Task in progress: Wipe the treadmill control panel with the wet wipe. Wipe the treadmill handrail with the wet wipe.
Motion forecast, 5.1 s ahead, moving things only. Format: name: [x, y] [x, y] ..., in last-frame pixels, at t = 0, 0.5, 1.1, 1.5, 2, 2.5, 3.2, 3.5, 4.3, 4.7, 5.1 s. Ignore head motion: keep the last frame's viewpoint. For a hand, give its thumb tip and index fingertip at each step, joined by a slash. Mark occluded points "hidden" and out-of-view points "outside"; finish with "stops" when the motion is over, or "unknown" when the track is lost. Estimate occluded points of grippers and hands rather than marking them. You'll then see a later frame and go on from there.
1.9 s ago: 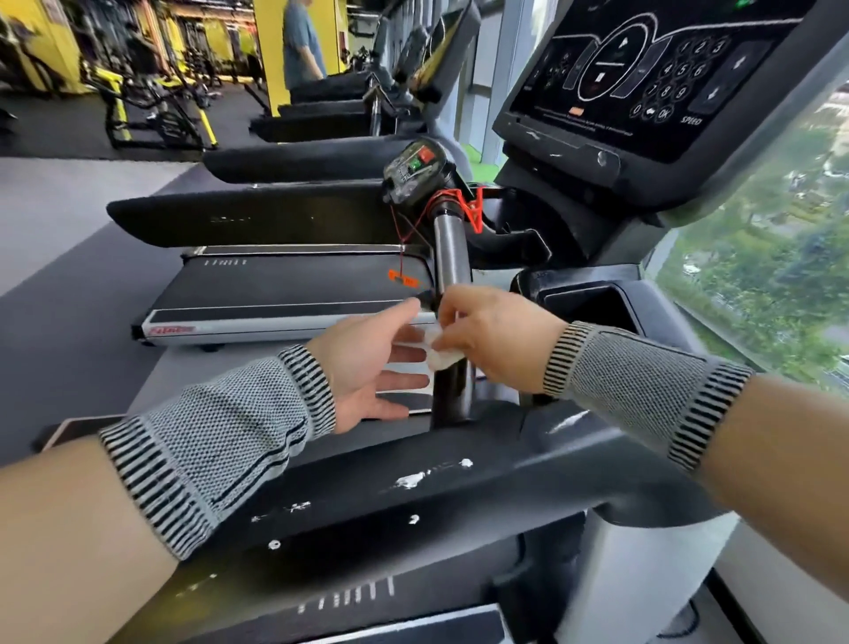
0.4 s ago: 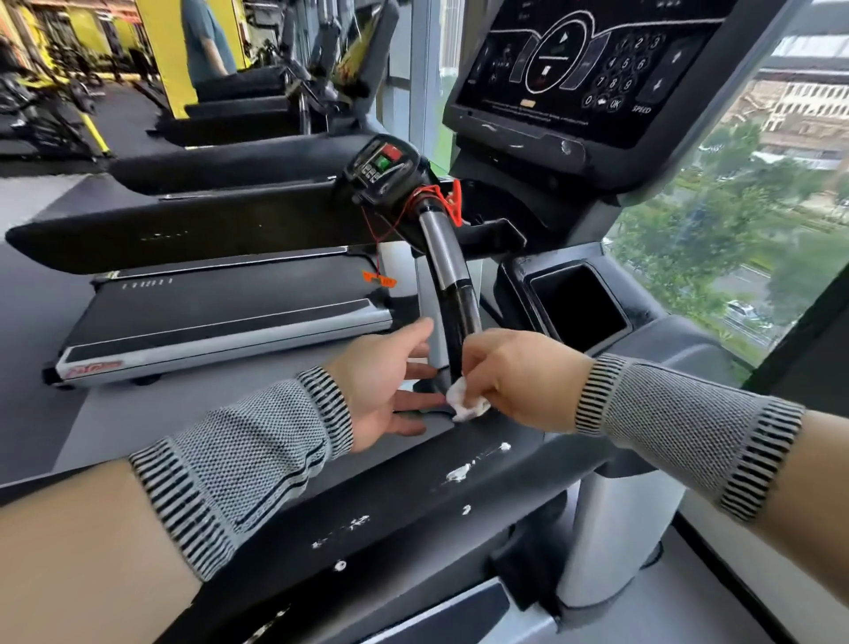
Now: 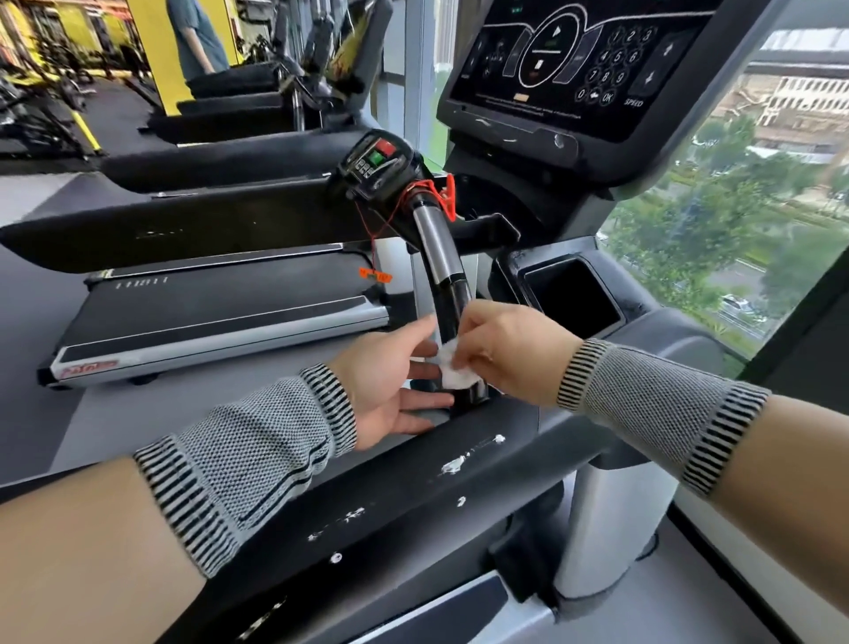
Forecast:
white wet wipe: [455, 368] [458, 361] [492, 391] [644, 314] [632, 329] [708, 315] [723, 323] [738, 335] [716, 337] [749, 336] [773, 342]
left hand: [434, 318]/[448, 355] [425, 314]/[438, 349] [477, 295]/[486, 328] [553, 299]/[564, 322] [620, 296]/[636, 307] [708, 281]/[691, 273] [724, 291]/[719, 294] [765, 278]/[750, 310] [734, 311]/[740, 288] [794, 292]/[801, 287] [765, 291]/[770, 292]
right hand: [468, 360]/[450, 365] [468, 343]/[451, 354] [504, 371]/[477, 373] [676, 302]/[655, 299] [645, 347]/[617, 332] [722, 285]/[737, 287] [785, 298]/[780, 299] [799, 310]/[810, 312] [791, 348]/[795, 341] outside/[763, 323] [815, 333]/[797, 316]

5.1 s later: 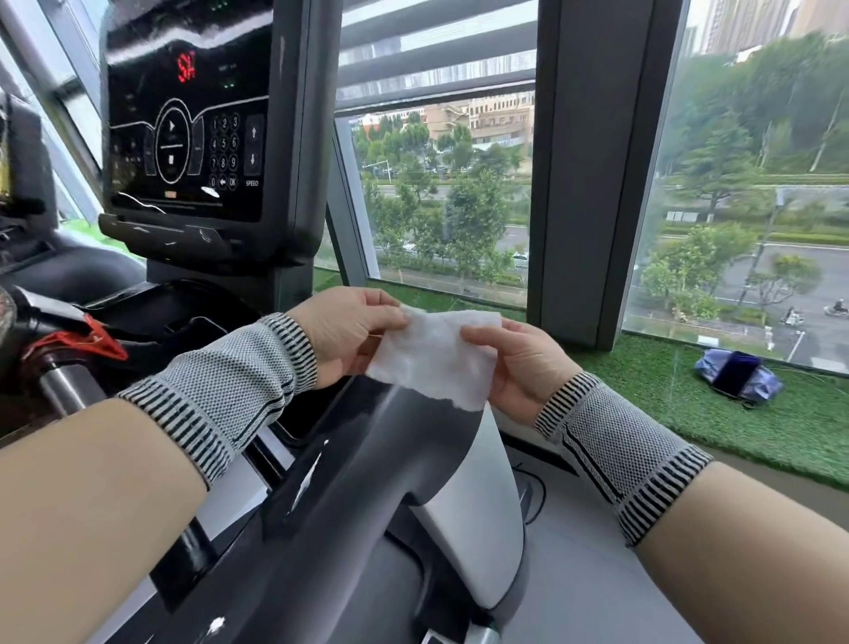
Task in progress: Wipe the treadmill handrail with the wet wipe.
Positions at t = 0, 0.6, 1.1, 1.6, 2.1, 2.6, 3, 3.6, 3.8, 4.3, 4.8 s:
white wet wipe: [435, 356] [443, 355] [363, 381] [372, 356] [427, 329] [442, 336] [453, 342] [441, 337] [463, 354] [374, 378] [388, 348]
left hand: [410, 316]/[410, 318] [409, 358]/[403, 328] [315, 355]/[352, 355] [347, 339]/[374, 314] [394, 334]/[406, 315] [410, 353]/[410, 320] [411, 352]/[409, 319] [410, 352]/[409, 322] [410, 351]/[409, 326] [342, 343]/[367, 332] [336, 354]/[365, 339]
right hand: [453, 337]/[443, 325] [467, 339]/[467, 317] [376, 419]/[369, 423] [376, 388]/[373, 370] [431, 332]/[427, 327] [468, 344]/[461, 353] [464, 341]/[455, 352] [430, 364]/[434, 340] [448, 364]/[451, 348] [390, 408]/[376, 388] [390, 372]/[387, 358]

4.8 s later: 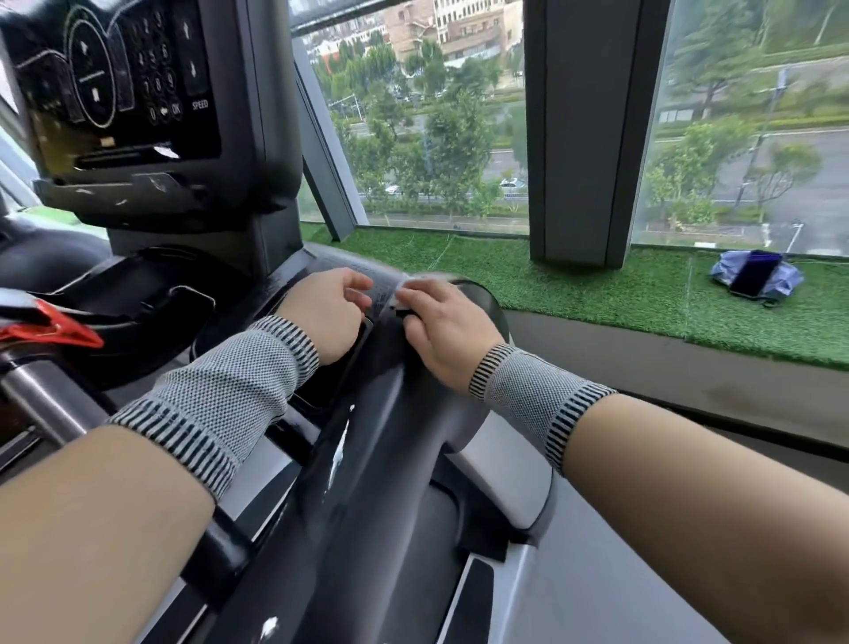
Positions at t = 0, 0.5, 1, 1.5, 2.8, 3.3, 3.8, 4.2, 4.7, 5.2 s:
white wet wipe: [402, 292] [488, 331] [487, 312] [434, 304] [486, 366] [471, 403] [389, 384] [371, 353] [350, 381] [331, 431]
left hand: [344, 307]/[373, 285] [402, 332]/[396, 298] [413, 334]/[405, 296] [405, 328]/[400, 293] [401, 346]/[395, 305] [400, 348]/[391, 306] [329, 354]/[356, 341] [298, 394]/[332, 365] [275, 426]/[313, 389] [269, 438]/[309, 394]
right hand: [410, 319]/[402, 304] [466, 330]/[476, 325] [473, 311]/[479, 308] [427, 340]/[426, 304] [460, 372]/[470, 356] [453, 414]/[456, 394] [409, 420]/[390, 386] [392, 359]/[363, 346] [385, 385]/[345, 374] [340, 450]/[324, 418]

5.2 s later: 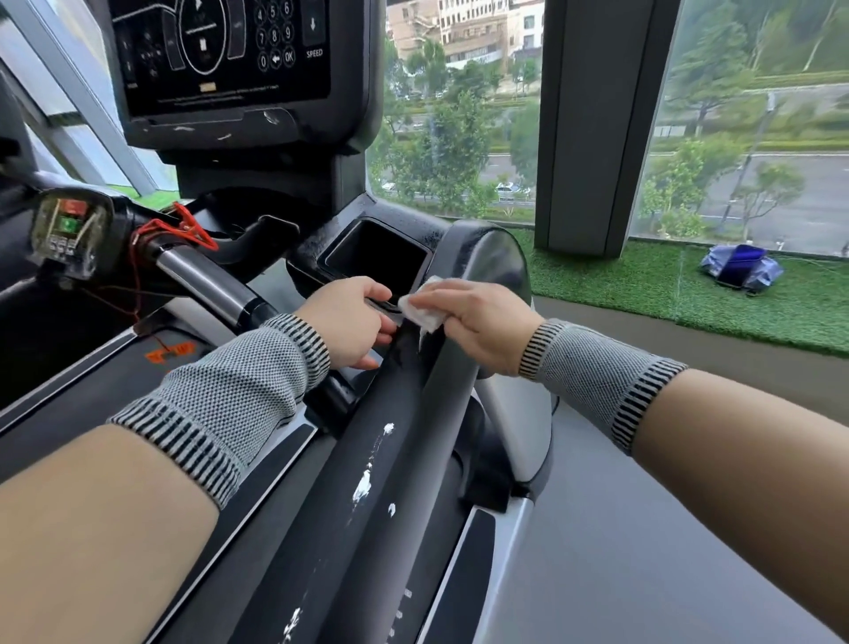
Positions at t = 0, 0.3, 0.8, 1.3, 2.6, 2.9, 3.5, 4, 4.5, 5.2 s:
white wet wipe: [422, 308] [421, 329] [423, 311] [424, 358] [473, 298] [450, 337] [467, 292] [434, 302] [411, 309] [445, 397]
left hand: [365, 319]/[392, 293] [363, 323]/[392, 294] [361, 330]/[391, 299] [382, 291]/[399, 304] [382, 342]/[419, 341] [381, 337]/[420, 338] [367, 329]/[407, 333] [362, 327]/[404, 326] [354, 325]/[396, 316] [389, 343]/[429, 336]
right hand: [437, 312]/[409, 307] [429, 335]/[404, 335] [425, 317]/[409, 322] [448, 377]/[413, 365] [473, 326]/[476, 280] [462, 370]/[448, 320] [474, 274]/[476, 269] [443, 297]/[433, 290] [426, 292]/[408, 294] [456, 398]/[453, 400]

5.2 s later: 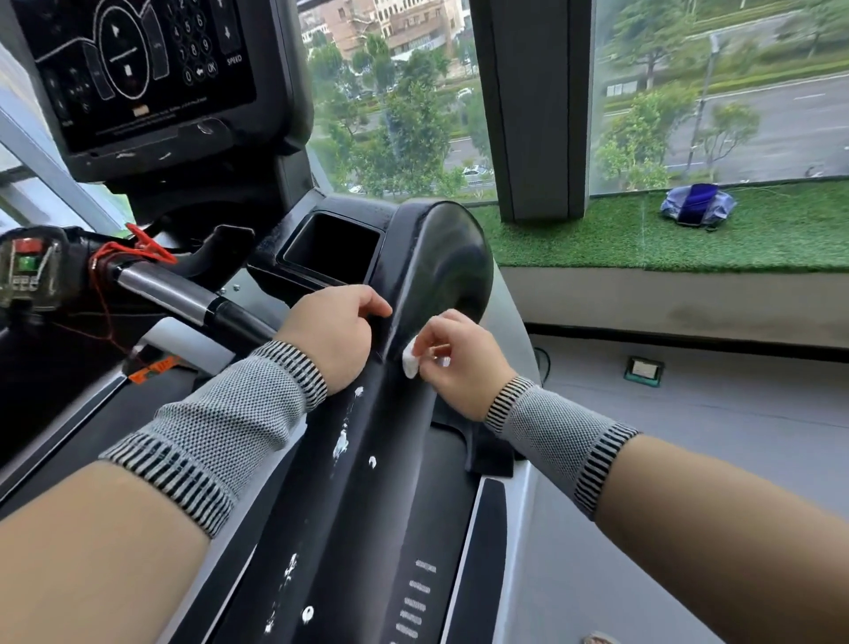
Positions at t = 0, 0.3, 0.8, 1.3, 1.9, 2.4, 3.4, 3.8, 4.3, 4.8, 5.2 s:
white wet wipe: [411, 359] [438, 308] [451, 307] [450, 328] [434, 384] [390, 313] [395, 358] [403, 386] [430, 397] [430, 376] [436, 405]
left hand: [349, 317]/[387, 305] [374, 306]/[408, 301] [381, 304]/[416, 301] [353, 310]/[389, 302] [329, 326]/[364, 326] [306, 351]/[342, 345] [331, 365]/[353, 343] [361, 381]/[354, 344] [380, 386]/[362, 327] stops
right hand: [422, 358]/[417, 359] [433, 304]/[440, 313] [449, 310]/[452, 314] [442, 329]/[451, 337] [428, 374]/[438, 383] [385, 307]/[401, 319] [398, 357]/[403, 357] [402, 378]/[406, 386] [423, 390]/[435, 404] [433, 379]/[436, 381] [429, 393]/[442, 413]

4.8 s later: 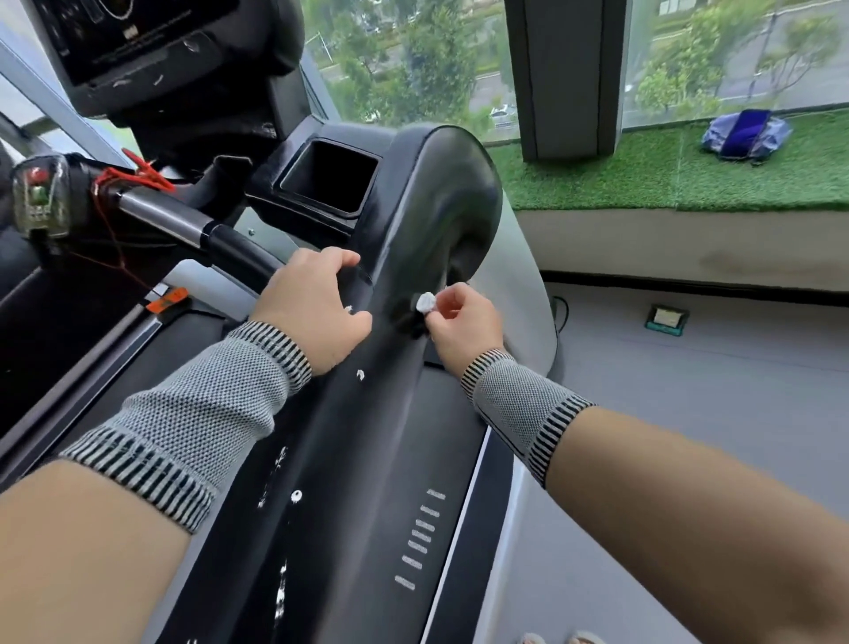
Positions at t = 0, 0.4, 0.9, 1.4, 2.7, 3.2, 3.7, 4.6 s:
white wet wipe: [426, 304] [432, 333] [422, 368] [403, 309] [367, 357] [416, 360] [422, 370] [372, 358]
left hand: [365, 310]/[351, 250] [364, 308]/[355, 248] [356, 311]/[343, 258] [344, 332]/[334, 276] [342, 335]/[331, 277] [341, 336]/[332, 278] [341, 337]/[334, 278] [326, 355]/[314, 287]
right hand: [429, 307]/[431, 309] [425, 321]/[437, 340] [417, 357]/[428, 361] [396, 284]/[408, 301] [380, 354]/[367, 357] [412, 352]/[418, 359] [418, 360]/[428, 369] [358, 339]/[373, 357]

